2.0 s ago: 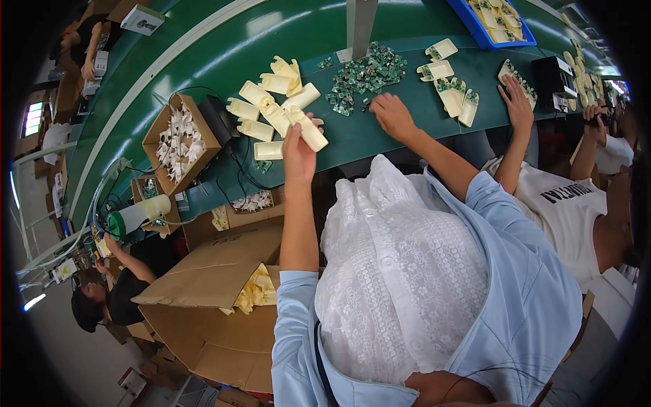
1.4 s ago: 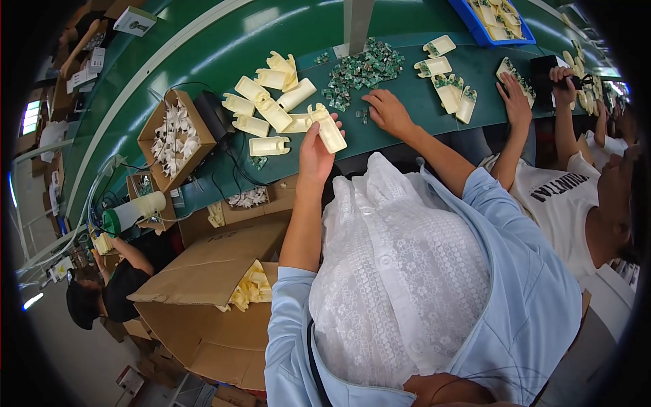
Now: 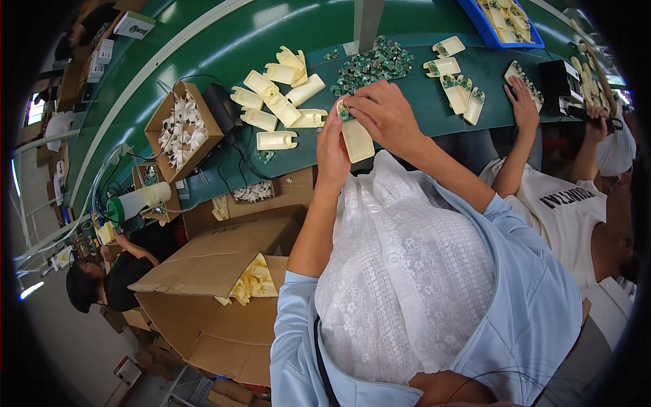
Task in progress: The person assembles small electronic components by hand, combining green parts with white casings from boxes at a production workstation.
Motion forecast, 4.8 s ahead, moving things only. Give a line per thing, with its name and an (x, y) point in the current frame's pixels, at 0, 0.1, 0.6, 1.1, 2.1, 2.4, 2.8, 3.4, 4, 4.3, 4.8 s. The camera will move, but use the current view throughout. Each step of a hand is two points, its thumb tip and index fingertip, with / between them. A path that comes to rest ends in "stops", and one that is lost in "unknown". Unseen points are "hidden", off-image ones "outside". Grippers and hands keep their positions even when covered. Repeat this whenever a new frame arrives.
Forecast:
cream plastic casing: (355, 135) (354, 136) (355, 138) (353, 135) (353, 133) (354, 132) (354, 134) (356, 114) (444, 99) stops
cream plastic casing: (282, 108) (282, 108) (282, 108) (282, 108) (282, 108) (282, 108) (282, 108) (282, 108) (284, 105) (305, 108) (338, 127)
small green circuit board: (345, 113) (344, 114) (343, 113) (346, 115) (345, 113) (345, 112) (345, 113) (351, 103) (440, 86) stops
left hand: (334, 116)/(346, 98) (333, 118)/(345, 100) (344, 118)/(345, 102) (337, 118)/(343, 103) (335, 116)/(342, 102) (334, 117)/(341, 101) (332, 118)/(342, 105) (339, 106)/(341, 94) (276, 106)/(264, 102) (292, 104)/(288, 97) (331, 116)/(336, 104)
right hand: (355, 112)/(351, 103) (354, 113)/(351, 104) (355, 116)/(352, 110) (358, 112)/(349, 98) (357, 114)/(344, 98) (356, 112)/(343, 97) (357, 114)/(344, 102) (360, 123)/(358, 91) (407, 90)/(407, 72) (378, 87)/(379, 72) (380, 94)/(382, 80)

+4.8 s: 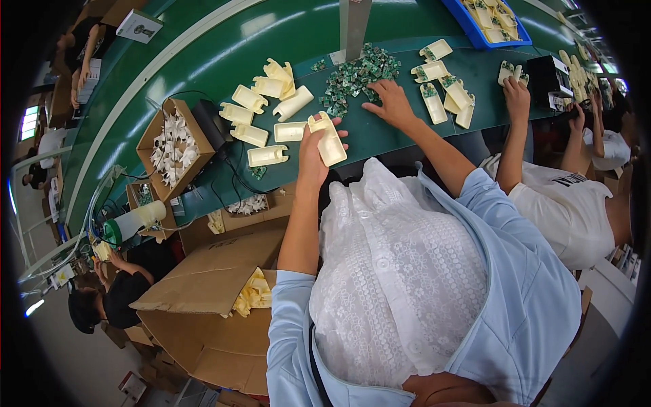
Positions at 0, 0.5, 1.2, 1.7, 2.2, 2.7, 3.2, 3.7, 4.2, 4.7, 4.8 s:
cream plastic casing: (328, 139) (332, 137) (343, 143) (346, 146) (345, 147) (345, 146) (343, 145) (333, 136) (411, 107) (425, 100) (425, 100)
small green circuit board: hidden (370, 95) (334, 121) (335, 124) (334, 126) (335, 126) (335, 125) (328, 125) (407, 99) (420, 87) (420, 87)
left hand: (320, 128)/(325, 115) (312, 124)/(324, 112) (321, 124)/(332, 105) (325, 126)/(338, 107) (324, 127)/(337, 107) (325, 128)/(331, 113) (322, 127)/(332, 114) (317, 128)/(325, 115) (267, 157)/(262, 142) (268, 148)/(264, 138) (272, 148)/(269, 140)
right hand: (368, 102)/(370, 87) (373, 100)/(371, 91) (343, 119)/(341, 110) (343, 123)/(340, 114) (343, 125)/(339, 114) (346, 124)/(339, 108) (344, 124)/(333, 112) (338, 144)/(339, 112) (405, 114)/(415, 94) (376, 100)/(379, 87) (377, 103)/(378, 92)

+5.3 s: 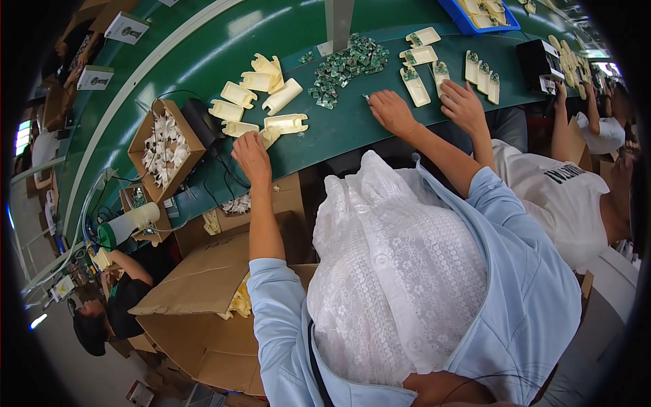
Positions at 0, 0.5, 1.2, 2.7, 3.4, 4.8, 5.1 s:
cream plastic casing: (265, 138) (284, 139) (326, 133) (319, 133) (329, 133) (373, 104) (412, 84)
small green circuit board: (367, 99) (358, 107) (319, 111) (316, 112) (321, 113) (368, 98) (406, 76)
left hand: (260, 137)/(256, 132) (279, 133)/(275, 121) (310, 117)/(314, 94) (305, 117)/(315, 104) (308, 118)/(319, 103) (305, 118)/(301, 105) (288, 129)/(284, 116)
right hand: (375, 110)/(371, 104) (363, 104)/(356, 100) (330, 107)/(322, 99) (332, 110)/(319, 100) (333, 113)/(319, 103) (371, 110)/(375, 86) (402, 86)/(406, 67)

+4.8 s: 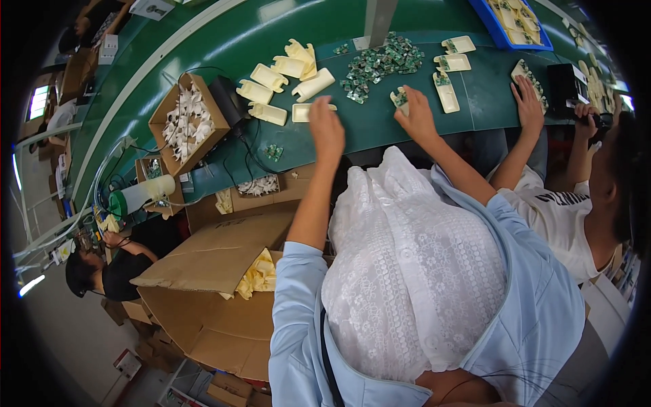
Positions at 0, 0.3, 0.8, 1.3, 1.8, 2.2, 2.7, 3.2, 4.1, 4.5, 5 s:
cream plastic casing: (405, 105) (446, 90) (459, 90) stops
cream plastic casing: (311, 113) (314, 121) (333, 125) (350, 123) (364, 124) (365, 130) (366, 133) (363, 125) (440, 100) (451, 99) (451, 99)
cream plastic casing: (267, 113) (267, 113) (267, 113) (267, 113) (267, 113) (267, 113) (267, 113) (267, 113) (267, 113) (279, 113) (336, 118)
small green circuit board: (400, 99) (438, 81) (447, 79) stops
small green circuit board: hidden hidden (373, 82) (406, 91) (360, 103) (358, 108) (356, 109) (357, 105) (435, 94) (440, 89) (440, 89)
left hand: (333, 110)/(330, 96) (313, 119)/(311, 105) (331, 122)/(331, 111) (333, 114)/(344, 102) (337, 107)/(352, 91) (339, 109)/(350, 95) (345, 109)/(354, 99) (339, 108)/(354, 97) (274, 116)/(263, 121) (277, 119)/(265, 120) (339, 121)/(335, 99)
right hand: (399, 110)/(405, 86) (432, 90)/(438, 71) (367, 89)/(369, 79) (407, 94)/(406, 85) (363, 105)/(359, 97) (361, 106)/(359, 97) (360, 110)/(353, 99) (366, 103)/(354, 89) (436, 102)/(442, 81) (378, 94)/(376, 83) (361, 108)/(356, 102)

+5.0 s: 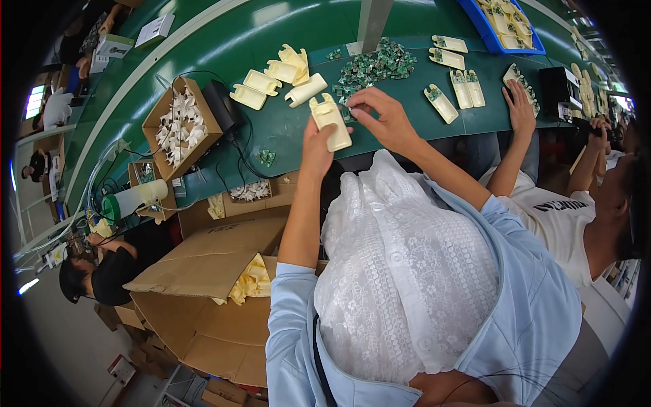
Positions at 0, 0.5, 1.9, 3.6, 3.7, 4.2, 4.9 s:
cream plastic casing: (331, 122) (353, 134) (353, 134) (432, 97) stops
cream plastic casing: (306, 90) (306, 90) (306, 90) (301, 107) (300, 106) (310, 124) (347, 136)
small green circuit board: (349, 107) (344, 113) (346, 114) (432, 85) stops
small green circuit board: hidden hidden hidden (348, 99) (345, 102) (355, 116) (339, 116)
left hand: (334, 125)/(330, 104) (347, 119)/(345, 96) (335, 116)/(340, 101) (315, 116)/(298, 104) (308, 113)/(287, 103) (307, 123)/(292, 115) (344, 130)/(334, 96)
right hand: (356, 112)/(352, 107) (355, 110)/(351, 102) (356, 113)/(342, 97) (361, 103)/(359, 94) (351, 104)/(348, 96) (361, 113)/(359, 107) (351, 114)/(346, 105)

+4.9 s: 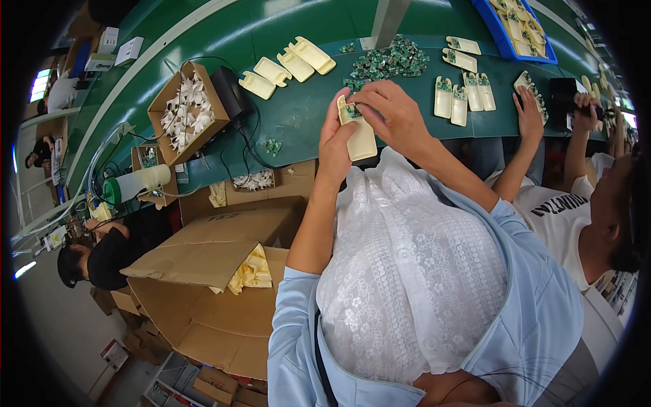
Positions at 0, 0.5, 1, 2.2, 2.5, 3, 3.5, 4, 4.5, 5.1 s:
cream plastic casing: (357, 130) (360, 133) (360, 134) (352, 132) (356, 131) (356, 124) (401, 94) (423, 93) (438, 82) (444, 89)
cream plastic casing: (311, 55) (311, 55) (311, 55) (311, 55) (311, 55) (311, 55) (311, 55) (308, 61) (295, 80) (327, 123)
small green circuit board: (351, 110) (350, 112) (348, 111) (347, 112) (350, 110) (351, 105) (398, 87) (420, 86) (436, 73) (443, 76)
left hand: (355, 124)/(346, 89) (351, 119)/(352, 94) (349, 113)/(351, 94) (333, 111)/(344, 97) (336, 112)/(345, 96) (338, 106)/(347, 92) (313, 68)/(302, 65) (303, 65)/(294, 66) (287, 80)/(281, 84) (324, 115)/(323, 105)
right hand: (363, 108)/(358, 99) (361, 112)/(359, 101) (360, 112)/(358, 102) (360, 114)/(348, 96) (359, 110)/(344, 92) (365, 114)/(362, 91) (396, 103)/(408, 80) (418, 103)/(432, 83) (429, 83)/(438, 68) (392, 71)/(389, 64)

